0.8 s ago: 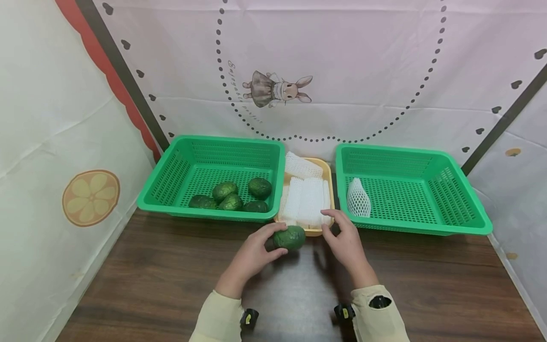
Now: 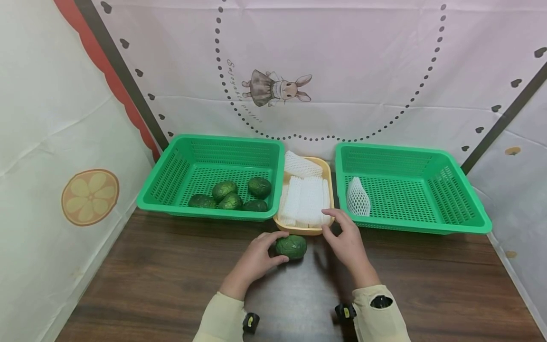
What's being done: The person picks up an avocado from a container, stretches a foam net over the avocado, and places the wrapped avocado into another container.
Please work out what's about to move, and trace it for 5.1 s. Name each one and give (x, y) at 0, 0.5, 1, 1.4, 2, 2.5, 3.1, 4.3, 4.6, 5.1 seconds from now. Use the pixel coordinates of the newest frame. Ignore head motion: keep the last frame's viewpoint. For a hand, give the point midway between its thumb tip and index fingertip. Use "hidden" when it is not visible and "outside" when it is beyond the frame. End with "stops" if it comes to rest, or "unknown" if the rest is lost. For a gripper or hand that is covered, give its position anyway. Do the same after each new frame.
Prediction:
white foam net sleeve: (313, 199) (313, 199) (313, 199) (313, 199) (313, 199) (313, 199) (312, 197) (316, 203) (318, 207) (313, 216)
left hand: (278, 245) (278, 246) (277, 247) (278, 248) (280, 249) (275, 247) (271, 246) (268, 230) stops
right hand: (311, 217) (311, 217) (311, 218) (311, 218) (312, 218) (306, 214) (299, 210) (319, 208) (322, 213) (321, 221)

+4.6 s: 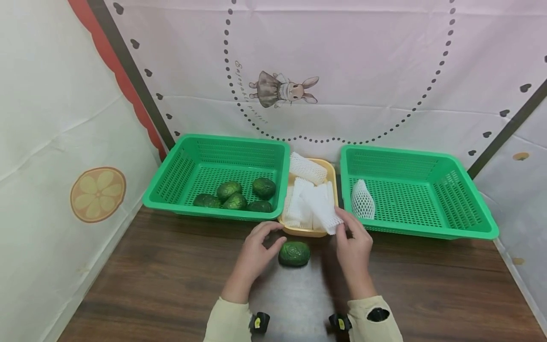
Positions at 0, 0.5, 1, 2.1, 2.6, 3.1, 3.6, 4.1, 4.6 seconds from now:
white foam net sleeve: (323, 209) (318, 218) (306, 230) (280, 242) (272, 239) (274, 238) stops
left hand: (274, 231) (277, 231) (282, 231) (266, 242) (260, 243) (263, 240) stops
right hand: (327, 214) (326, 222) (312, 227) (296, 234) (290, 244) (287, 249) (286, 249) (285, 249) (292, 245)

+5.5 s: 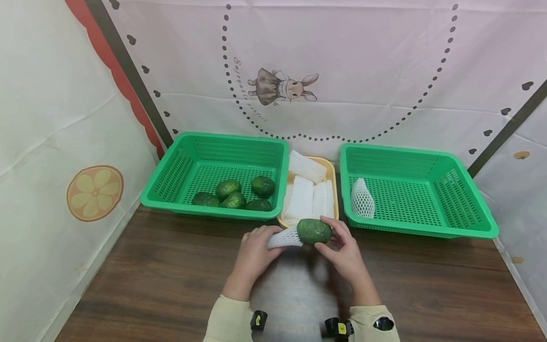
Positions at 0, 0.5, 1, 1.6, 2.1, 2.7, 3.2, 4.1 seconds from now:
green avocado: (314, 231) (310, 234) (309, 235) (304, 236) (301, 241) (301, 243) (307, 250) (316, 247)
white foam net sleeve: (285, 237) (290, 238) (290, 238) (292, 239) (292, 242) (296, 244) (302, 249) (318, 249)
left hand: (271, 239) (279, 237) (284, 237) (287, 236) (289, 238) (292, 241) (300, 244) (315, 254)
right hand: (306, 230) (305, 231) (306, 233) (301, 234) (300, 238) (299, 241) (298, 248) (310, 227)

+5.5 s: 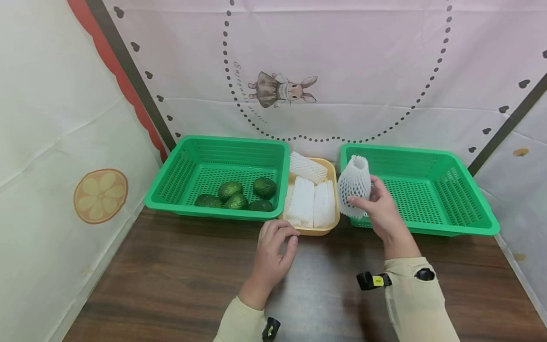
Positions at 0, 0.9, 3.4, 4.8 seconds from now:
green avocado: (355, 191) (382, 178) (385, 200) (383, 204)
white foam net sleeve: (355, 187) (382, 175) (385, 196) (383, 200)
left hand: (286, 234) (273, 226) (263, 223) (263, 223)
right hand: (341, 185) (372, 170) (379, 191) (378, 193)

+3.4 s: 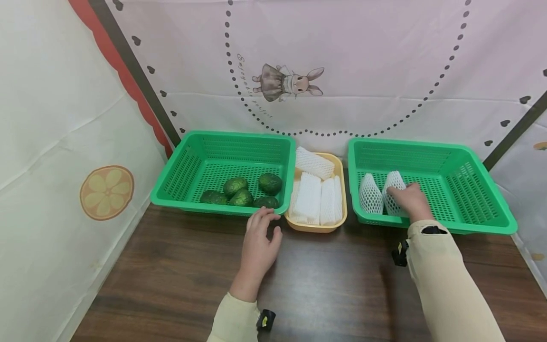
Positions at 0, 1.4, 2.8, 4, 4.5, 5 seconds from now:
left hand: (268, 221) (268, 221) (247, 181) (260, 199) stops
right hand: (388, 188) (387, 190) (358, 189) (330, 218) stops

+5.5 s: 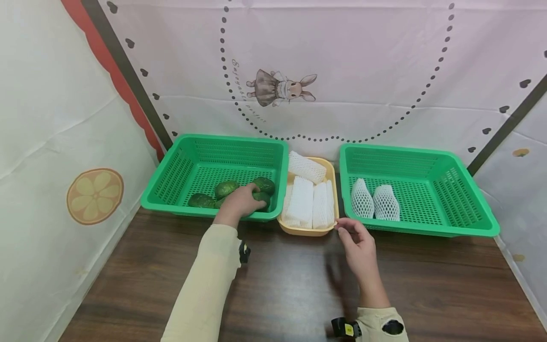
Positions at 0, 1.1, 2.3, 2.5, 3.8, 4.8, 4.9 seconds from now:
green avocado: (261, 199) (259, 179) (276, 204) (280, 209) (292, 230) (297, 243) (297, 243)
left hand: (252, 195) (250, 177) (265, 204) (269, 208) (282, 231) (288, 241) (288, 242)

